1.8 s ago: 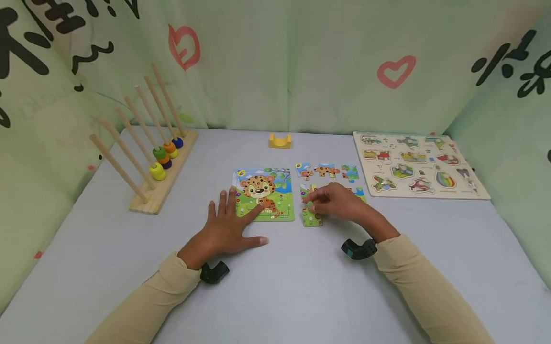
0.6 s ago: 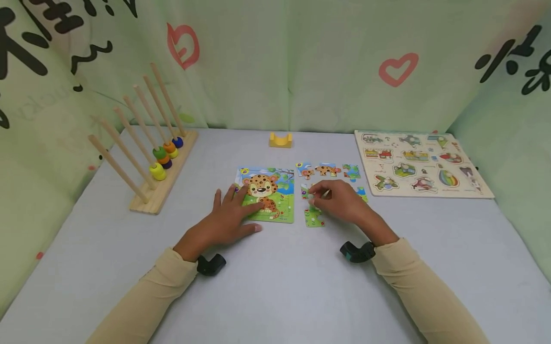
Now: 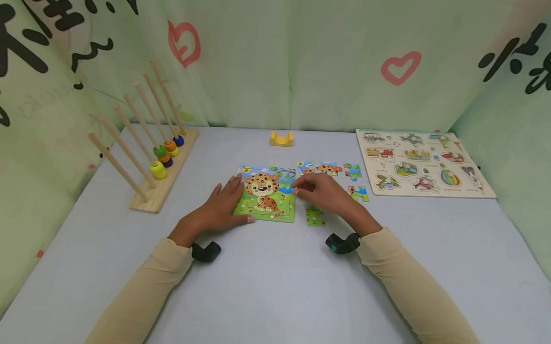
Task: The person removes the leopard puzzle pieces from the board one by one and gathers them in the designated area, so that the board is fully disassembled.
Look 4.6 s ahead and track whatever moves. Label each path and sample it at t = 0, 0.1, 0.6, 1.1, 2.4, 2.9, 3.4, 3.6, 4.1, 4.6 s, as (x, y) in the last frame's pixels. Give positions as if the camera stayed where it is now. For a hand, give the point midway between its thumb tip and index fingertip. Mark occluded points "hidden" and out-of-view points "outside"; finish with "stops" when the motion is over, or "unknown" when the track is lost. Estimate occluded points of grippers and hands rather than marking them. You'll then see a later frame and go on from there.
leopard paws puzzle piece: (266, 210) (266, 210) (266, 210) (266, 210) (263, 205) (265, 204) (276, 200) (284, 199) (303, 204) (327, 208)
right hand: (301, 189) (296, 189) (276, 190) (266, 191) (263, 196) (266, 193) (277, 190) (284, 191) (304, 196) (327, 200)

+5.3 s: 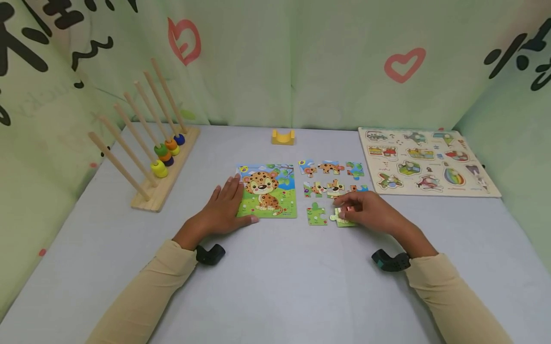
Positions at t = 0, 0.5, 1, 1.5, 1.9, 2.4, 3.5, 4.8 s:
right hand: (344, 209) (343, 211) (340, 201) (311, 197) (296, 187) (287, 184) (284, 189) (284, 198)

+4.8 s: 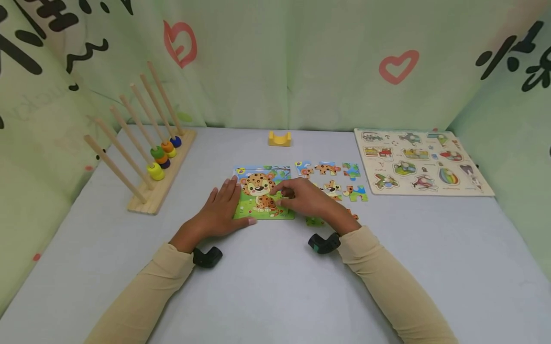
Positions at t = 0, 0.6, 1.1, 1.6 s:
leopard tail and grass puzzle piece: (283, 208) (289, 204) (313, 204) (341, 206)
right hand: (281, 199) (294, 192) (316, 192) (342, 194)

